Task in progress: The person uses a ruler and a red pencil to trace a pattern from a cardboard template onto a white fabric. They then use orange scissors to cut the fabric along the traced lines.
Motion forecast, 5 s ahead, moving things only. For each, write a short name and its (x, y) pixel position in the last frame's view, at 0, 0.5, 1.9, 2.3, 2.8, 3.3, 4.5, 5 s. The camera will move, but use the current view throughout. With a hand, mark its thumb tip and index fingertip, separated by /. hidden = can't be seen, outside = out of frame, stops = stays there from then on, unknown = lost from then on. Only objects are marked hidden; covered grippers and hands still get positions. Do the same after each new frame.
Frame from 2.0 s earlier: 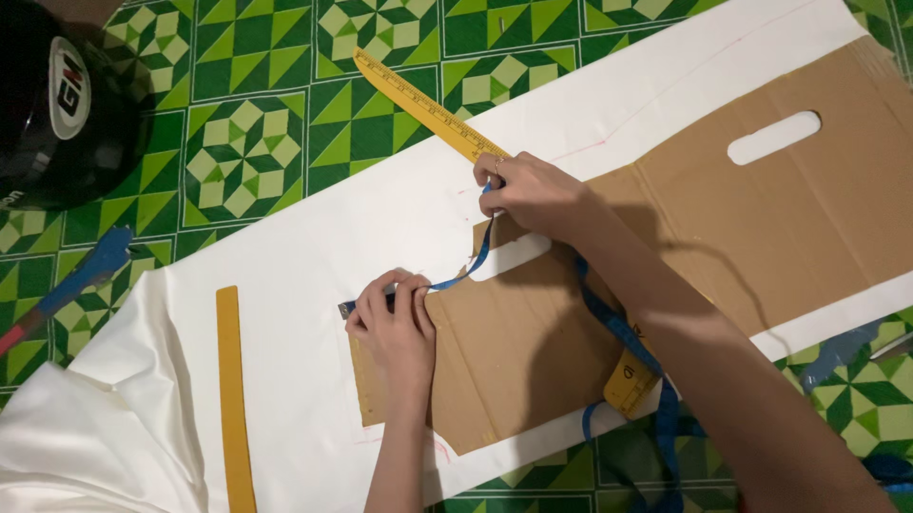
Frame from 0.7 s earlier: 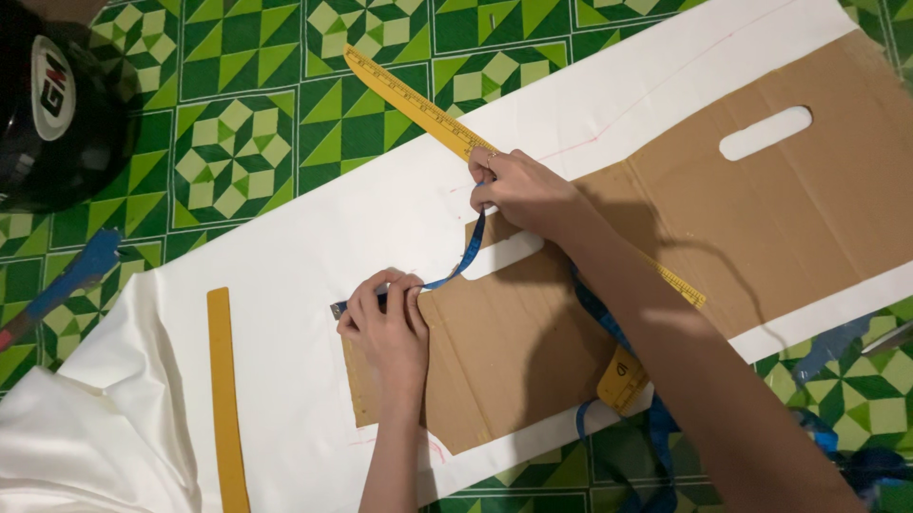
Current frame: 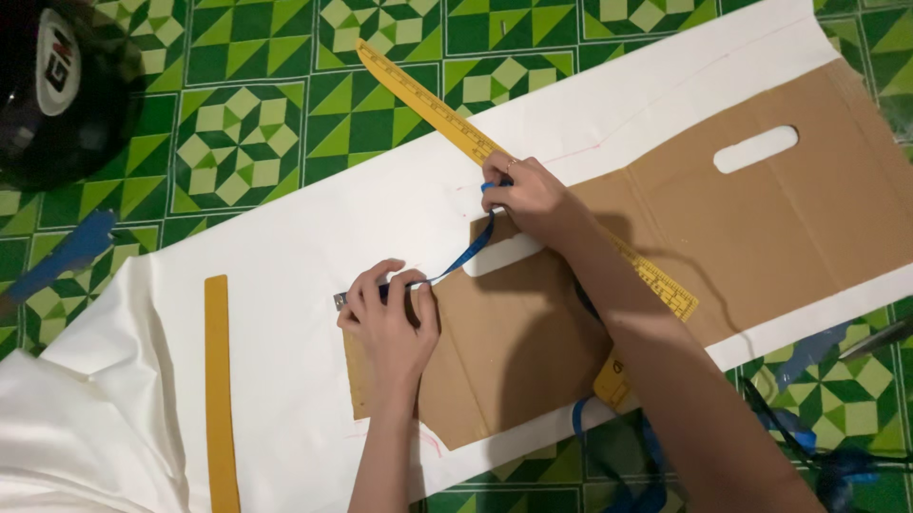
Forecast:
blue measuring tape: (585, 299) (584, 300) (592, 316) (598, 321) (586, 314) stops
red pencil: hidden hidden (726, 465) (733, 473) (596, 210) (540, 177) stops
left hand: (423, 291)/(421, 284) (449, 256)/(457, 234) (460, 230)/(468, 222) (465, 236)/(479, 220) (470, 241)/(475, 224) (474, 234)/(474, 221) (473, 232)/(471, 226) (473, 239)/(447, 205)
right hand: (494, 202)/(496, 206) (489, 208)/(491, 212) (637, 272)/(631, 250) (705, 463)/(737, 476) (573, 218)/(565, 223) (521, 188)/(521, 187) (517, 181)/(513, 175) (518, 188)/(516, 184)

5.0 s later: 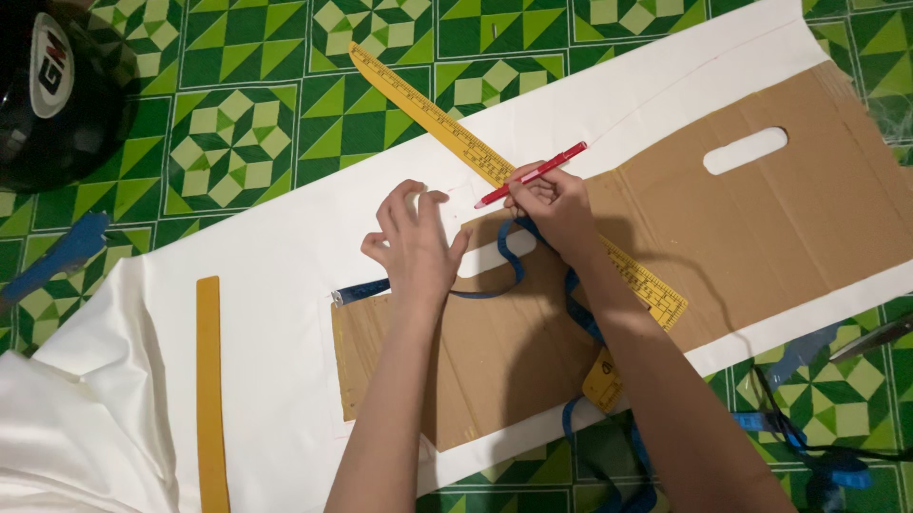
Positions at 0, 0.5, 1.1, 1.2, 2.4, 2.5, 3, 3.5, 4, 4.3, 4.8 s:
red pencil: (531, 175) (536, 172) (536, 171) (535, 172) (521, 185) (520, 183) (517, 181) (516, 182) (515, 177) (519, 179) (552, 231)
left hand: (467, 237)/(441, 203) (465, 237)/(442, 216) (464, 240)/(443, 212) (464, 241)/(445, 212) (513, 263)/(476, 235) (512, 261)/(478, 233) (513, 265)/(477, 229) (514, 265)/(476, 228) (515, 267)/(478, 232) (516, 268)/(478, 232) (508, 261)/(474, 230)
right hand: (513, 186)/(510, 182) (516, 183)/(514, 180) (518, 182)/(516, 178) (517, 182)/(515, 177) (510, 190)/(506, 185) (509, 190)/(505, 185) (507, 187)/(503, 183) (507, 186)/(503, 183) (506, 182)/(500, 173) (510, 182)/(505, 176) (546, 212)/(552, 201)

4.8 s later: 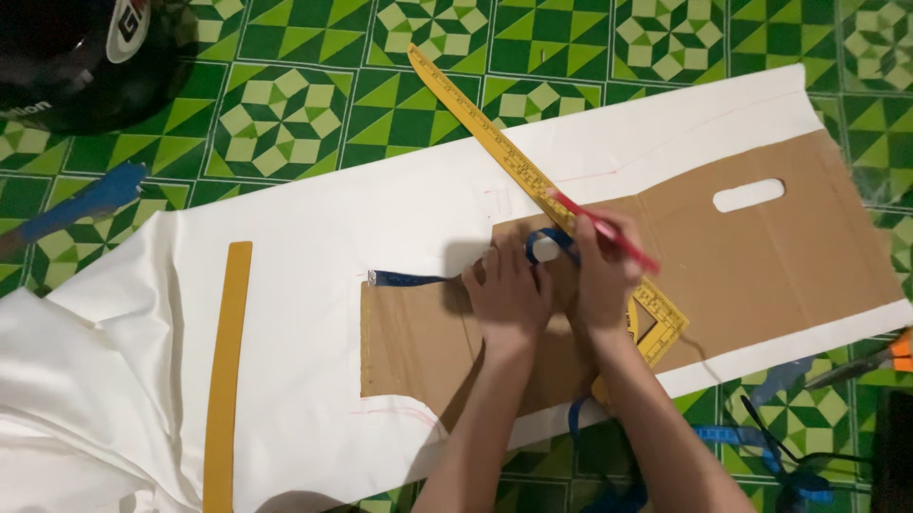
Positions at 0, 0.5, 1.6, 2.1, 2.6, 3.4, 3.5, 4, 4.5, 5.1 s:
blue measuring tape: (568, 248) (568, 248) (670, 382) (731, 412) stops
red pencil: (605, 231) (673, 288) (784, 410) (730, 400) (629, 287) (651, 284) (651, 285) (645, 292) (656, 302) (520, 378)
yellow L-shaped tailor's ruler: (558, 204) (558, 204) (558, 204) (558, 204) (559, 216) (561, 203) (564, 192) (567, 187) (581, 174) (425, 344)
left hand: (537, 265)/(510, 232) (474, 322)/(472, 302) outside/(683, 497) (499, 479)/(506, 463) (404, 425)/(396, 395) (383, 363)/(364, 337) (382, 361)/(365, 335) (389, 362)/(369, 331) (376, 370)/(364, 339) (414, 383)/(434, 347)
right hand: (583, 223)/(588, 215) (656, 279)/(655, 265) (758, 394)/(766, 384) (721, 390)/(734, 378) (602, 289)/(627, 271) (609, 297)/(642, 271) (608, 295)/(640, 271) (605, 294)/(635, 274) (603, 299)/(644, 286) (514, 388)/(505, 374)

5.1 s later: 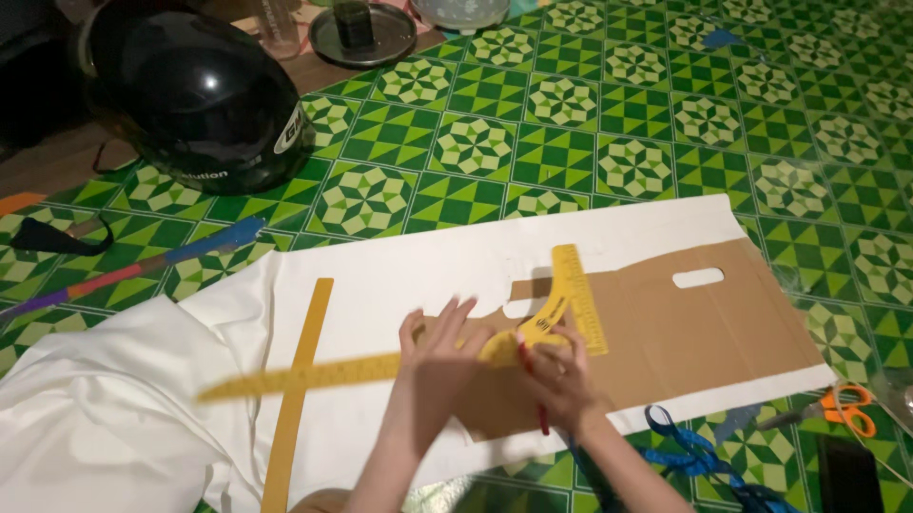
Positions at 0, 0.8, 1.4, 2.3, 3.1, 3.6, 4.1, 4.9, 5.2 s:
red pencil: (534, 382) (523, 326) (525, 327) (538, 317) (540, 316) (539, 313) (540, 310) (538, 270) (518, 273)
yellow L-shaped tailor's ruler: (454, 359) (400, 286) (404, 271) (401, 250) (400, 246) (398, 245) (404, 242) (411, 248) (412, 255)
left hand: (462, 360)/(480, 331) (441, 336)/(454, 309) (498, 353)/(490, 319) (512, 339)/(506, 305) (510, 335)/(506, 303) (511, 336)/(505, 302) (513, 336)/(507, 302) (514, 342)/(507, 314) (514, 346)/(506, 323)
right hand: (528, 392)/(522, 376) (504, 328)/(511, 317) (509, 327)/(515, 313) (528, 316)/(526, 300) (533, 318)/(529, 298) (533, 313)/(529, 296) (531, 312)/(527, 295) (522, 274)/(518, 271) (503, 278)/(505, 277)

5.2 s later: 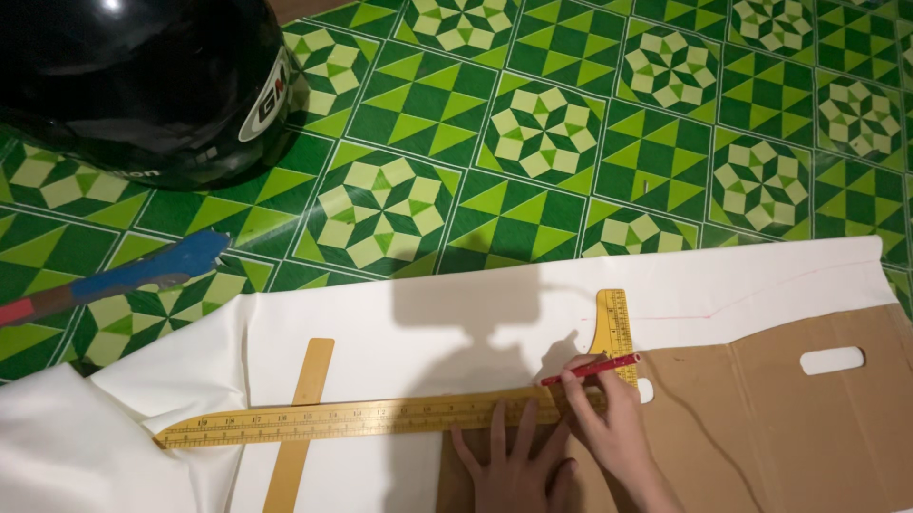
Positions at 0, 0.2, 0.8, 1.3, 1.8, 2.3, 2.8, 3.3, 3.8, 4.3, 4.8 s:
red pencil: (589, 370) (594, 369) (599, 368) (592, 368) (586, 365) (567, 368) (577, 373) (550, 379) (512, 384) (502, 381) (509, 385)
right hand: (568, 377)/(568, 370) (573, 376)/(575, 370) (576, 372)/(577, 369) (572, 374)/(572, 371) (568, 370)/(566, 367) (548, 376)/(545, 372) (561, 380)/(552, 380) (527, 385)/(524, 377) (494, 400)/(490, 390) (487, 393)/(485, 381) (490, 392)/(489, 381)

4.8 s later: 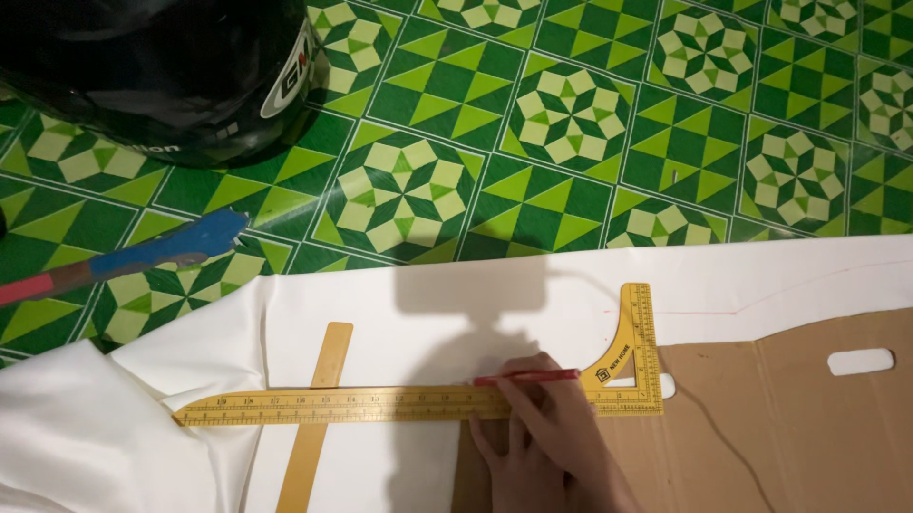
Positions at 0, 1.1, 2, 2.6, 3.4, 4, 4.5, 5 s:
red pencil: (526, 378) (602, 356) (707, 342) (713, 340) (717, 347) (680, 339) (658, 357) (649, 333)
left hand: (583, 455)/(564, 397) (593, 459)/(587, 412) (597, 459)/(591, 413) (599, 460)/(595, 414) stops
right hand: (507, 384)/(506, 372) (586, 364)/(581, 360) (678, 344)/(676, 336) (681, 337)/(687, 323) (693, 346)/(693, 336) (660, 339)/(661, 324) (637, 355)/(638, 343) (633, 343)/(638, 334)

